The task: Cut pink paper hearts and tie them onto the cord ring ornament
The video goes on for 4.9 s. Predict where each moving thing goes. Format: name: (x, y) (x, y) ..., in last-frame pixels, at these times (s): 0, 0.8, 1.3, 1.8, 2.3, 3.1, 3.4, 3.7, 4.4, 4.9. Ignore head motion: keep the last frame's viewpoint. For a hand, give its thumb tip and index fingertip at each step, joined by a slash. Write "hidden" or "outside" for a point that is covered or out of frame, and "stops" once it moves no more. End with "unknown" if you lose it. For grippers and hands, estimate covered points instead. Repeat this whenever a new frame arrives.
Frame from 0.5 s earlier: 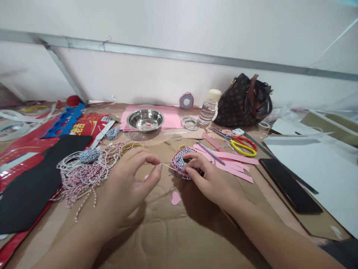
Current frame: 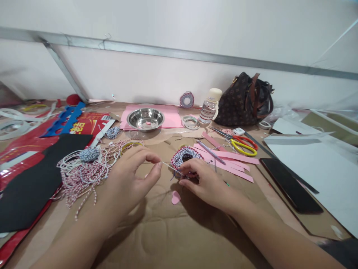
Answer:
cord ring ornament: (184, 161) (186, 158) (185, 160) (184, 160) (184, 161) (181, 162) (179, 161) (177, 165) (172, 166) (170, 168)
left hand: (156, 162)/(157, 165) (153, 160)/(154, 164) (157, 164)/(157, 167) (158, 163)/(158, 166) (158, 162)/(157, 166) (155, 160)/(154, 163) (155, 160)/(155, 164) (153, 150)/(148, 155) (162, 186)/(163, 191) (163, 185)/(161, 191)
right hand: (181, 180)/(179, 173) (191, 158)/(189, 162) (188, 172)/(178, 172) (182, 177)/(176, 170) (177, 193)/(180, 183) (181, 183)/(171, 184) (172, 188)/(172, 189) (182, 174)/(181, 179) (175, 195)/(173, 198) (248, 166)/(239, 154)

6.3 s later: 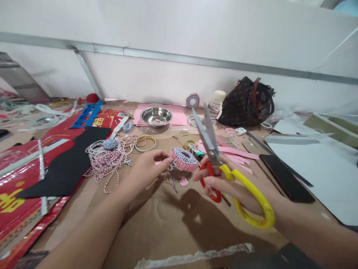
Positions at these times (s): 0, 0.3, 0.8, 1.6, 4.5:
cord ring ornament: (184, 159) (183, 160) (179, 160) (185, 162) (184, 173)
red and yellow scissors: (223, 170) (202, 157) (181, 160) (213, 140) (216, 216)
right hand: (205, 180)/(200, 172) (188, 166)/(187, 154) (181, 167)/(173, 151) (199, 139)/(205, 135) (221, 206)/(199, 249)

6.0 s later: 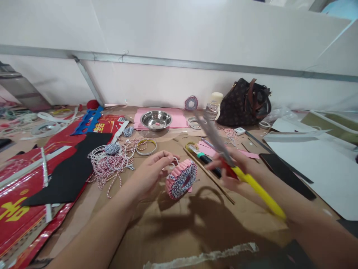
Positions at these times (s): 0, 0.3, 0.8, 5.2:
cord ring ornament: (181, 180) (178, 181) (193, 164) (197, 164)
red and yellow scissors: (234, 168) (191, 165) (214, 150) (216, 203)
right hand: (219, 179)/(211, 164) (187, 172)/(180, 159) (204, 158)/(201, 145) (219, 201)/(206, 227)

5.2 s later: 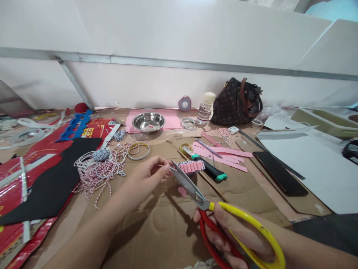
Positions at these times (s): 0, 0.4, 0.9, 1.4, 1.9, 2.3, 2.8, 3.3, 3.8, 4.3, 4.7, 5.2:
cord ring ornament: (191, 167) (191, 166) (190, 188) (190, 188) (189, 187) (187, 177) (186, 149) (183, 154) (201, 134) (195, 142) (190, 146) (193, 143)
red and yellow scissors: (210, 208) (210, 208) (247, 200) (235, 158) (222, 147) (226, 148) (230, 147) stops
left hand: (172, 165)/(170, 171) (171, 166)/(169, 172) (165, 165)/(163, 170) (229, 264)/(234, 253) (190, 177)/(188, 165) (181, 166)/(184, 164) (172, 148)/(173, 141) (170, 154)/(168, 144) (170, 167)/(169, 174) (176, 158)/(176, 153) (176, 158)/(176, 161) (180, 161)/(172, 139)
right hand: (213, 206)/(201, 234) (213, 206)/(199, 227) (242, 216)/(221, 190) (235, 162)/(230, 147) (218, 147)/(219, 141) (225, 146)/(225, 144) (193, 146)/(188, 139) (191, 157)/(190, 146) (210, 134)/(207, 135) (206, 140)/(202, 138) (201, 144)/(198, 141) (203, 144)/(200, 140)

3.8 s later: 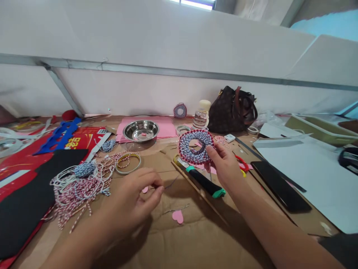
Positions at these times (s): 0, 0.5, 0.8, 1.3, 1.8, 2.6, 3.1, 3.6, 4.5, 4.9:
cord ring ornament: (196, 146) (189, 156) (183, 160) (187, 158) (186, 159) (187, 161) (183, 157) (160, 162) (162, 164) (162, 164)
pink paper heart: (145, 190) (145, 190) (145, 190) (145, 190) (145, 190) (145, 190) (145, 190) (145, 189) (146, 187) (149, 175)
black and green utility knife: (204, 182) (204, 182) (204, 182) (204, 182) (204, 182) (204, 182) (204, 182) (200, 177) (194, 170) (205, 174)
thin wooden stick: (199, 192) (199, 192) (199, 192) (199, 192) (199, 192) (199, 192) (199, 192) (199, 192) (191, 175) (207, 182)
left hand: (160, 187)/(159, 195) (167, 176)/(168, 168) (168, 176)/(168, 178) (171, 180)/(163, 153) (171, 181)/(174, 183) (181, 188)/(179, 178) (137, 228)/(143, 227) unknown
right hand: (205, 147)/(202, 147) (201, 154)/(197, 151) (195, 160)/(192, 155) (197, 160)/(195, 154) (196, 162)/(195, 153) (200, 165)/(197, 155) (193, 157)/(190, 154) (164, 161)/(162, 160) (208, 184)/(197, 180) (178, 209)/(178, 217)

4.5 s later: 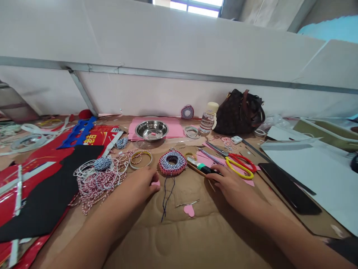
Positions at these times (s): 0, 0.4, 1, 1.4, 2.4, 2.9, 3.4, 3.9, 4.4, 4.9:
pink paper heart: (157, 183) (160, 171) (174, 173) (173, 169) (175, 170) (175, 171) (179, 174) (183, 192) stops
black and green utility knife: (204, 168) (214, 172) stops
thin wooden stick: (200, 173) (216, 180) stops
short thin thread piece: (187, 204) (187, 204) hidden hidden hidden hidden (190, 172) (193, 183) (189, 186) (185, 186)
left hand: (158, 184)/(157, 185) (163, 171)/(161, 175) (178, 169)/(176, 171) (175, 166)/(173, 168) (178, 169)/(178, 171) (179, 168)/(178, 171) (183, 170)/(181, 173) (189, 193)/(193, 195) (185, 190)/(189, 193) (185, 192)/(188, 199)
right hand: (217, 182)/(205, 178) (190, 203)/(190, 210) (185, 202)/(185, 204) (185, 205)/(187, 210) (180, 207)/(182, 207) (184, 201)/(187, 203) (194, 175)/(188, 176) (195, 184)/(191, 187) (191, 188)/(189, 194) (190, 194)/(189, 203)

